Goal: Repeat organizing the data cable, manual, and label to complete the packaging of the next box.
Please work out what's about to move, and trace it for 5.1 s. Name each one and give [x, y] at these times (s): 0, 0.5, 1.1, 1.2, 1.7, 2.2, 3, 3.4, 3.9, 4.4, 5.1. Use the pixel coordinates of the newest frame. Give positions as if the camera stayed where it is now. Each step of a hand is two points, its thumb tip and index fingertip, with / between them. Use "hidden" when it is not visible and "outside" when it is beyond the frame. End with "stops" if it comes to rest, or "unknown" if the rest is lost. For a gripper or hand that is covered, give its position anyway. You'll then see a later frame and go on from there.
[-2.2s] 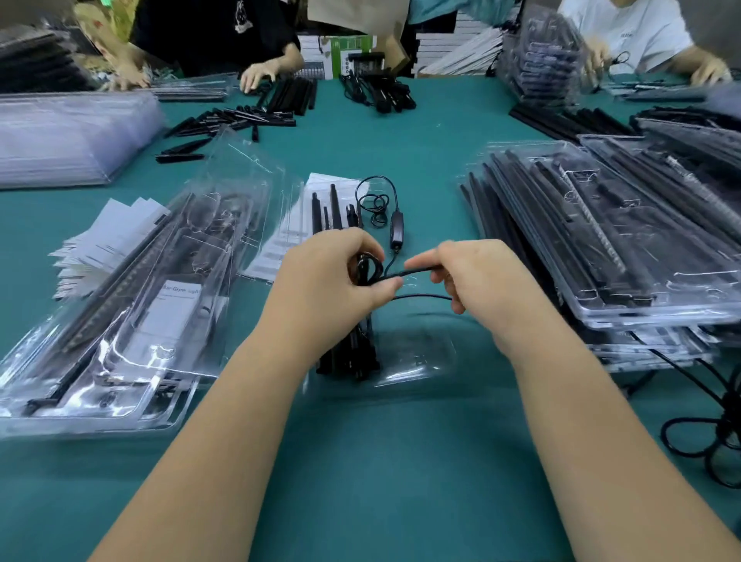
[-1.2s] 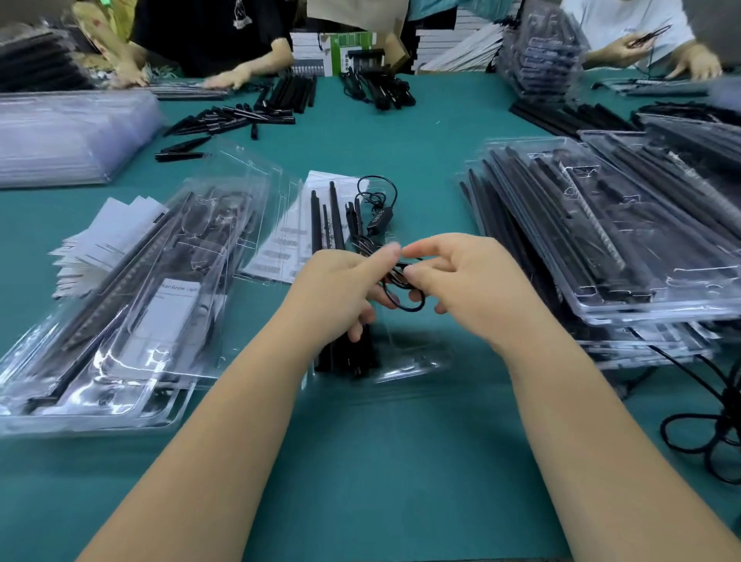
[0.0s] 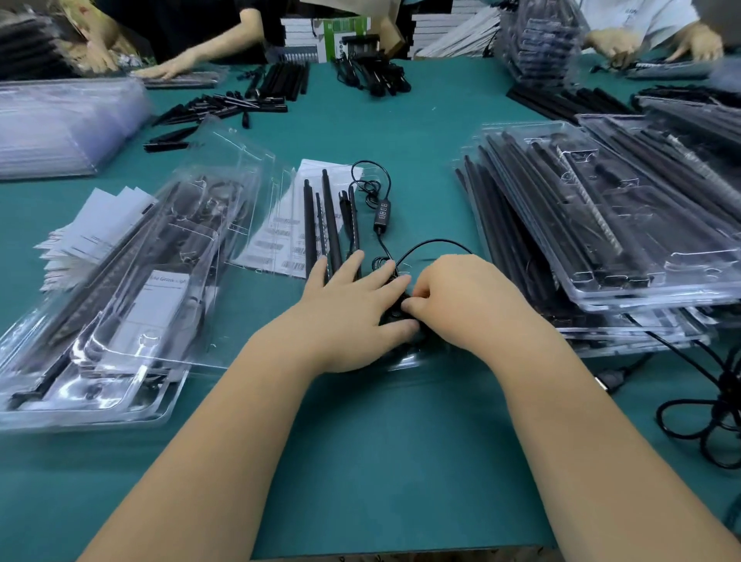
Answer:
black USB cable with inline controller: [394, 269] [393, 279] [387, 287] [387, 287] [390, 288] [405, 274] [402, 276] [396, 275] [399, 285] [406, 280] [406, 280]
left hand: [419, 318]/[414, 269] [413, 315]/[420, 287] [406, 331]/[393, 288] [403, 332]/[394, 286] [415, 365]/[399, 283] [403, 325]/[400, 267] [419, 321]/[398, 279] [420, 315]/[390, 281] [436, 323]/[406, 287] [421, 304]/[405, 301] [417, 310]/[409, 272]
right hand: [410, 293]/[435, 305] [394, 236]/[384, 231] [399, 247]/[385, 229] [394, 242]/[388, 240] [391, 230]/[403, 254] [439, 255]/[389, 235] [448, 228]/[439, 244] [400, 275]/[401, 233] [428, 237]/[429, 232] [438, 226]/[419, 229] [425, 257]/[416, 265]

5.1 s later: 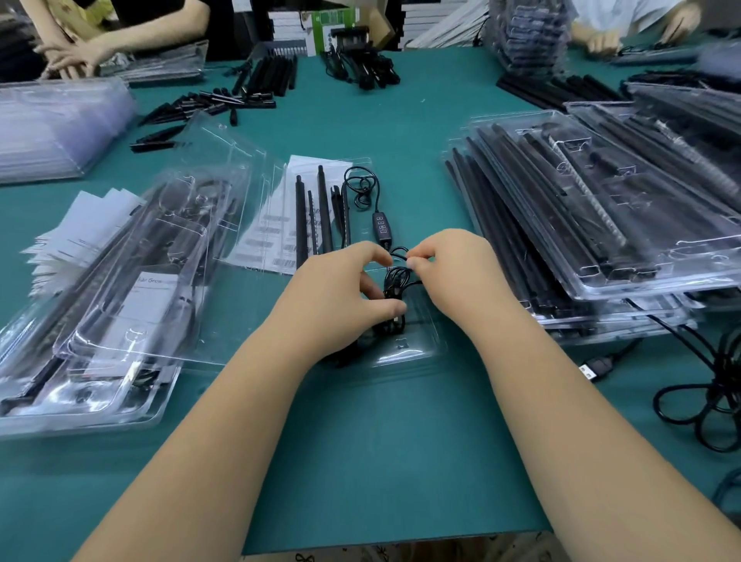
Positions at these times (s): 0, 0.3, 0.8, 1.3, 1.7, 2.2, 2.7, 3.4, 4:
black USB cable with inline controller: [396, 273] [396, 269] [392, 270] [393, 260] [393, 261] [397, 264] [379, 275] [387, 278] [386, 281]
left hand: [407, 304]/[399, 265] [421, 317]/[381, 296] [421, 337]/[396, 294] [430, 324]/[388, 296] [385, 294]/[394, 266] [354, 280]/[396, 252] [357, 275]/[380, 268] [395, 326]/[377, 256] [399, 336]/[377, 284]
right hand: [415, 250]/[407, 258] [432, 221]/[424, 207] [414, 257]/[421, 259] [464, 222]/[443, 231] [471, 222]/[437, 209] [436, 234]/[431, 227] [373, 284]/[376, 264] [398, 300]/[386, 283] [388, 309]/[391, 307]

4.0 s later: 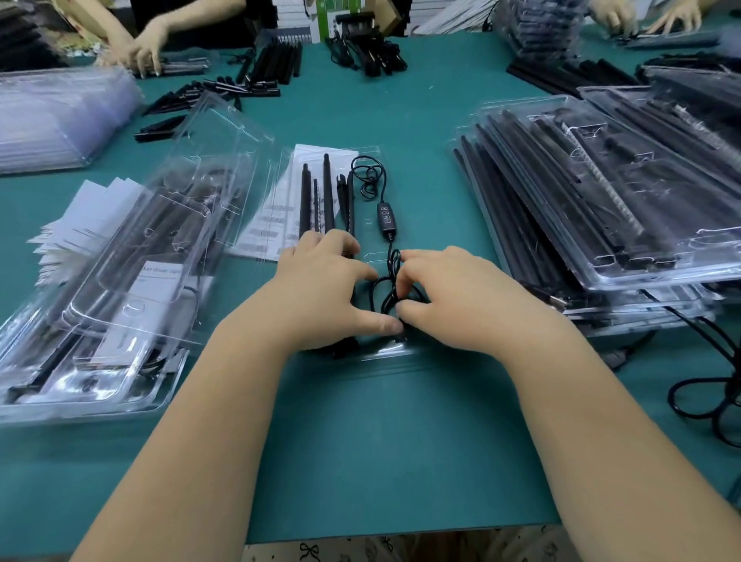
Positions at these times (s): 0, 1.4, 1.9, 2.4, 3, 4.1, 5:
black USB cable with inline controller: [393, 271] [397, 264] [387, 254] [393, 280] [387, 277] [382, 267] [388, 268]
left hand: [405, 326]/[383, 274] [401, 290]/[398, 246] [406, 305]/[395, 243] [406, 316]/[402, 239] [395, 306]/[385, 242] [382, 267]/[369, 245] [138, 216]/[86, 226]
right hand: [394, 300]/[397, 297] [436, 247]/[421, 244] [381, 276]/[370, 272] [401, 296]/[381, 270] [397, 259]/[382, 259] [375, 274]/[371, 241] [388, 284]/[376, 264]

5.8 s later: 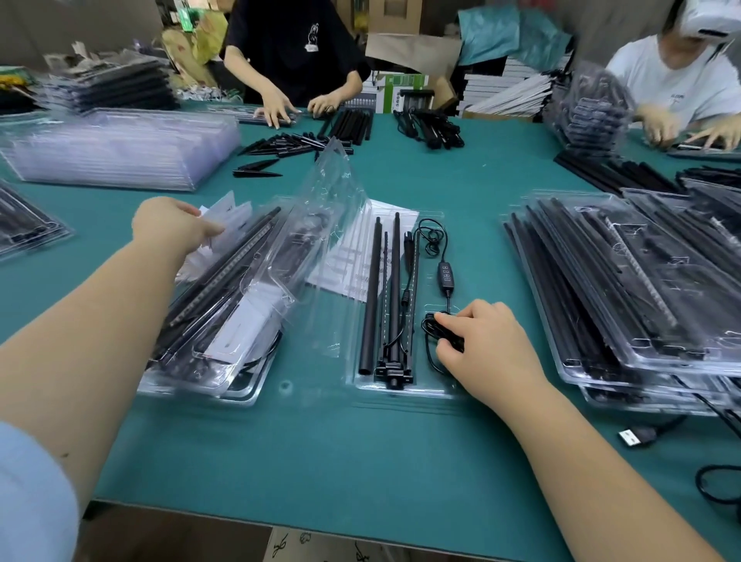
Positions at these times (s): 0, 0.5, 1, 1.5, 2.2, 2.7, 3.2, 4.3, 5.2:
black USB cable with inline controller: [440, 317] [441, 319] [450, 308] [453, 281] [439, 320] [437, 328] [432, 331] stops
small white instruction card: [215, 216] [195, 157] [431, 323] [446, 322] [463, 325] [460, 333] [453, 334] [460, 333] [452, 323]
left hand: [222, 225]/[204, 216] [194, 161]/[183, 153] [426, 309]/[428, 265] [438, 308]/[444, 290] [410, 313]/[418, 308] [439, 343]/[443, 312] [449, 357]/[441, 313] [441, 351]/[438, 313] [443, 338]/[434, 317]
right hand: [440, 331]/[431, 310] [437, 327]/[434, 312] [445, 323]/[433, 316] [474, 329]/[459, 295] [469, 321]/[462, 292] [472, 322]/[462, 308] [456, 322]/[453, 312] [461, 344]/[460, 300] [471, 333]/[479, 282]

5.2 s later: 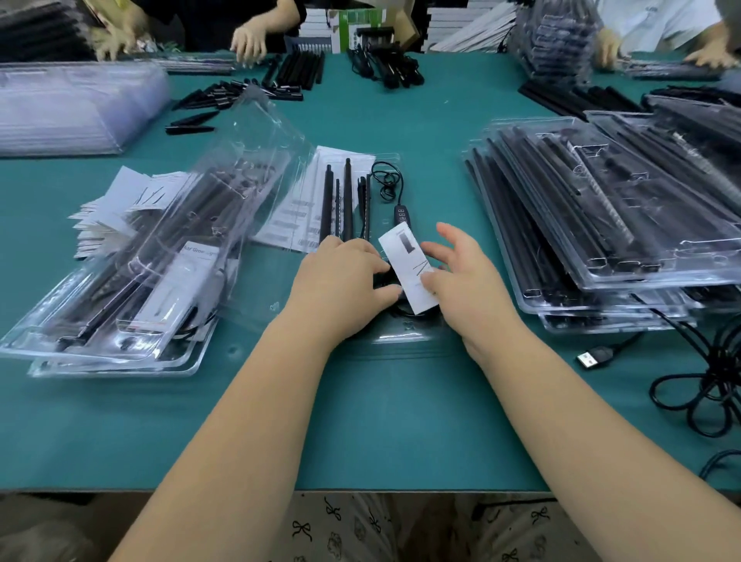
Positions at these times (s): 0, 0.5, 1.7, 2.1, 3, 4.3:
black USB cable with inline controller: [387, 276] [405, 250] [405, 268] [402, 262] [403, 225] [401, 222]
clear clamshell package with black rods: [347, 241] [347, 241] [347, 241] [347, 241] [347, 241] [367, 219]
small white instruction card: [409, 268] [422, 280] [434, 232] [425, 262] [412, 283] [409, 282]
left hand: [400, 283]/[391, 263] [395, 282]/[387, 263] [428, 295]/[417, 256] [410, 287]/[413, 257] [418, 292]/[410, 245] [407, 298]/[404, 230]
right hand: [429, 275]/[435, 221] [453, 256]/[432, 244] [443, 237]/[435, 239] [442, 261]/[431, 237] [418, 289]/[401, 247] [420, 294]/[398, 272]

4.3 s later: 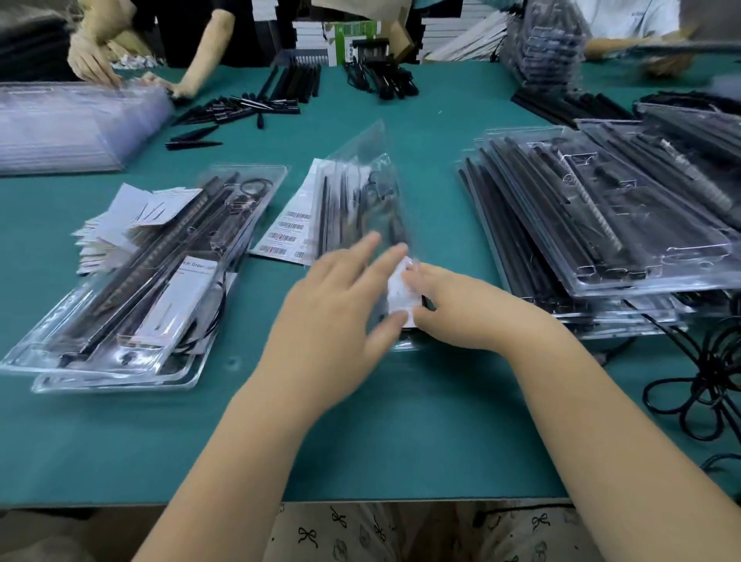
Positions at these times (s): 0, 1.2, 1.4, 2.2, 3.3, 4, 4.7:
clear clamshell package with black rods: [361, 232] [368, 250] [366, 251] [364, 251] [362, 250] [367, 246] [373, 240]
left hand: [402, 309]/[398, 242] [414, 329]/[421, 275] [420, 340]/[419, 278] [405, 349]/[406, 281] [387, 343]/[409, 297] [386, 349]/[402, 313] [395, 339]/[408, 305]
right hand: [415, 304]/[394, 282] [439, 285]/[415, 262] [429, 296]/[423, 285] [424, 317]/[385, 322] [422, 337]/[415, 326] [405, 323]/[421, 296] [411, 311]/[431, 279]

